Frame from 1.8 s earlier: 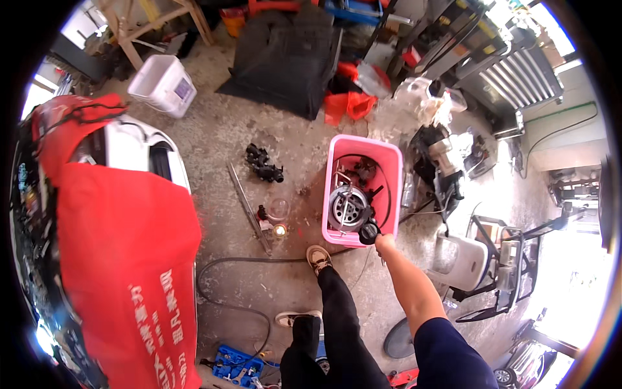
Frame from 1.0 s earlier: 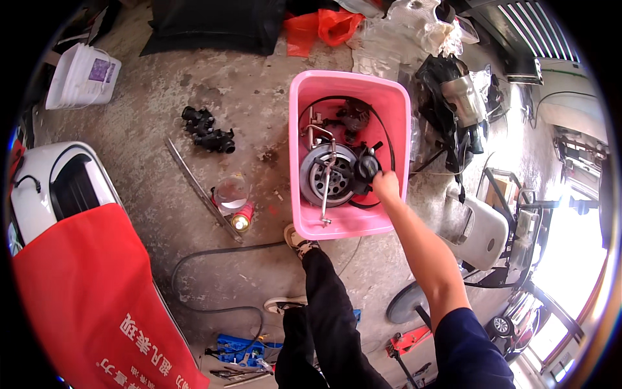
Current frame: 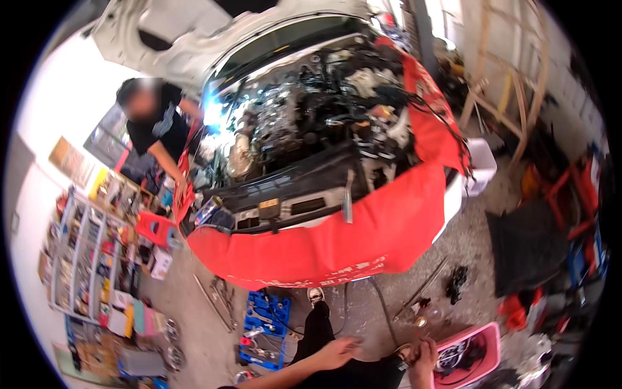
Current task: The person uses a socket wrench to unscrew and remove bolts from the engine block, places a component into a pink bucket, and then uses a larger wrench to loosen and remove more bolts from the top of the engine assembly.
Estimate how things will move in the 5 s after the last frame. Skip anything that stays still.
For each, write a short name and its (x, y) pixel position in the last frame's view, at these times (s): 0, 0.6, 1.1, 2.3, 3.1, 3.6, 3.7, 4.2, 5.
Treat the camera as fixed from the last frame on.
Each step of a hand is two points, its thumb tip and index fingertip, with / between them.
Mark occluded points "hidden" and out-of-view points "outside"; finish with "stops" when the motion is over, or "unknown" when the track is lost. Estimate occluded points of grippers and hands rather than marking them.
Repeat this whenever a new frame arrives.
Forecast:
silver ratchet wrench: (348, 197) (366, 190) (403, 204) (298, 122) (294, 120) (299, 133) (297, 133) (298, 120) (318, 106)
metal socket extension: hidden (266, 219) (255, 134) (282, 134) (273, 129) hidden hidden hidden hidden
left hand: (362, 346)/(366, 336) (264, 227)/(269, 227) (260, 139)/(261, 136) (281, 136)/(279, 131) (270, 128)/(270, 126) (274, 117)/(279, 123) (274, 118)/(279, 123) (267, 118)/(277, 125) (290, 116)/(293, 114)
right hand: (433, 346)/(430, 344) (342, 210)/(348, 202) (392, 209)/(406, 198) (277, 120)/(289, 124) (273, 121)/(282, 120) (280, 132)/(288, 128) (280, 129)/(289, 125) (290, 113)/(290, 110) (304, 99)/(309, 95)

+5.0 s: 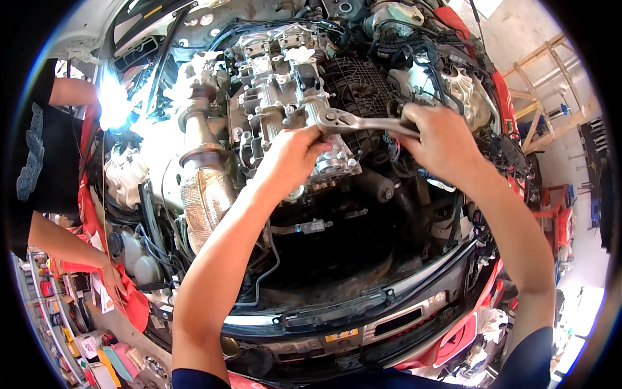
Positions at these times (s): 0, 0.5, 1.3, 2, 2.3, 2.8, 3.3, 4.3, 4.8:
silver ratchet wrench: (374, 124) (362, 149) (353, 171) (355, 145) (352, 145) (351, 160) (356, 152) (339, 119) (292, 105)
left hand: (321, 146)/(323, 138) (320, 158)/(319, 151) (320, 123)/(324, 139) (299, 115)/(319, 131) (290, 120)/(309, 134) (296, 124)/(315, 136) (293, 124)/(312, 133) (289, 121)/(301, 141) (310, 157)/(309, 149)
right hand: (394, 134)/(408, 125) (385, 167)/(399, 155) (360, 194)/(369, 169) (370, 160)/(386, 150) (376, 159)/(381, 154) (366, 175)/(386, 166) (365, 170)/(388, 158) (361, 130)/(368, 106) (305, 74)/(305, 74)

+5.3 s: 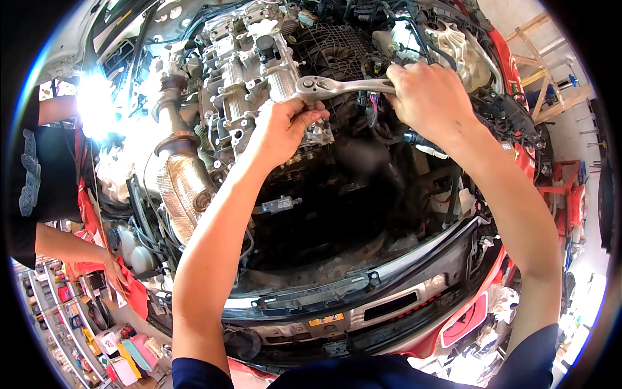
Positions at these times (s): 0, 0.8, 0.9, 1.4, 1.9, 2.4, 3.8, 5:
silver ratchet wrench: (362, 86) (372, 103) (379, 116) (414, 112) (404, 107) (390, 98) (341, 33) (343, 62)
metal socket extension: (308, 105) (321, 110) (329, 113) (359, 114) hidden hidden hidden (294, 79)
left hand: (316, 111)/(322, 107) (326, 120)/(324, 112) (327, 122)/(327, 113) (325, 46)/(347, 73) (348, 72)/(355, 94) (332, 69)/(343, 92) (293, 84)/(297, 79) (305, 85)/(302, 77)
right hand: (400, 87)/(404, 86) (391, 128)/(397, 108) (394, 143)/(397, 118) (422, 136)/(417, 105) (425, 122)/(442, 118) (404, 104)/(422, 95) (372, 31)/(371, 21) (357, 75)/(389, 67)

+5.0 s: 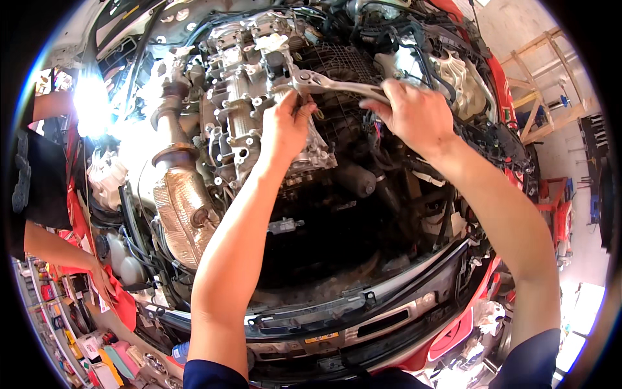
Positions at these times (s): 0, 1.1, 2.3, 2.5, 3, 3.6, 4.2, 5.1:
silver ratchet wrench: (350, 88) (330, 94) (317, 109) (330, 96) (311, 107) (317, 116) (324, 79) (256, 86)
metal socket extension: (300, 100) (280, 108) (271, 115) (278, 111) (270, 118) hidden hidden (224, 123)
left hand: (309, 107)/(306, 99) (277, 119)/(282, 113) (286, 116)/(273, 116) (288, 116)/(275, 111) (288, 118)/(275, 118) (273, 66)/(292, 92) (268, 64)/(284, 89) (230, 131)/(235, 122)
right hand: (365, 103)/(395, 97) (356, 106)/(367, 98) (337, 130)/(344, 109) (359, 117)/(368, 107) (333, 131)/(349, 120) (338, 142)/(344, 114) (361, 82)/(345, 65) (287, 70)/(286, 62)

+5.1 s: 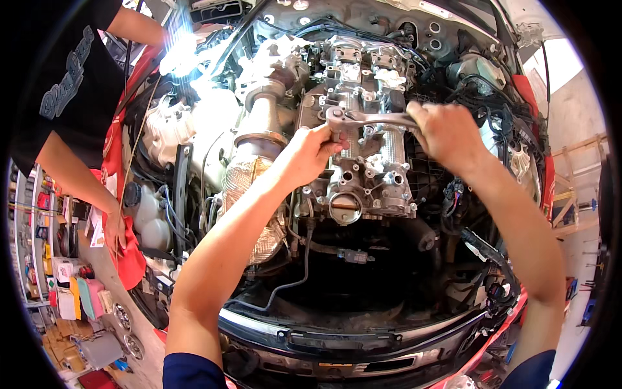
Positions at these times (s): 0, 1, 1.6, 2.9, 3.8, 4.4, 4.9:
silver ratchet wrench: (380, 119) (380, 149) (377, 135) (394, 158) (398, 121) (351, 61) (375, 104)
left hand: (335, 146)/(341, 140) (354, 104)/(360, 124) (334, 100)/(338, 129) (347, 116)/(357, 146) (358, 120)/(359, 150) (301, 77)/(326, 98) (330, 77)/(335, 104)
right hand: (415, 120)/(415, 111) (408, 178)/(408, 150) (423, 158)/(416, 135) (421, 194)/(426, 177) (418, 122)/(418, 109) (384, 59)/(380, 48) (395, 133)/(399, 116)

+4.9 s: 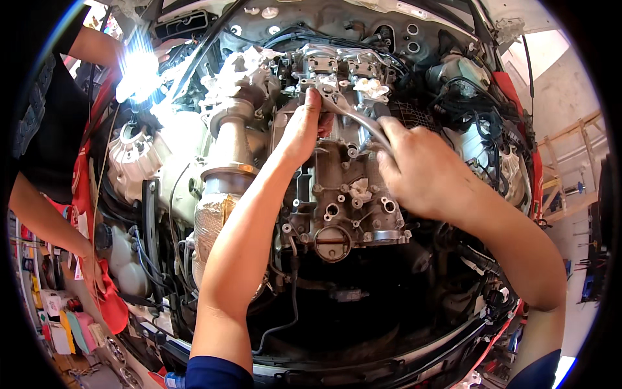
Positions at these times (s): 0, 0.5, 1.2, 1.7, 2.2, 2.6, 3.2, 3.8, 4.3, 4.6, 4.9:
silver ratchet wrench: (363, 120) (374, 109) (371, 99) (362, 110) (370, 111) (362, 103) (276, 68) (399, 115) (389, 134) (380, 148) (374, 140)
left hand: (310, 90)/(316, 121) (324, 100)/(337, 126) (318, 97)/(332, 122) (296, 93)/(329, 116) (318, 77)/(326, 108) (313, 81)/(319, 107) (301, 81)/(310, 109) (356, 77)/(356, 117) (359, 79)/(352, 115) (359, 85)/(359, 118) (352, 83)/(359, 114)
right hand: (390, 155)/(393, 133) (405, 131)/(390, 102) (409, 110)/(408, 102) (399, 131)/(398, 123) (408, 132)/(408, 123) (406, 116)/(399, 101) (281, 52)/(252, 49) (425, 138)/(432, 127) (390, 163)/(395, 150) (367, 178)/(374, 176) (380, 178)/(398, 161)

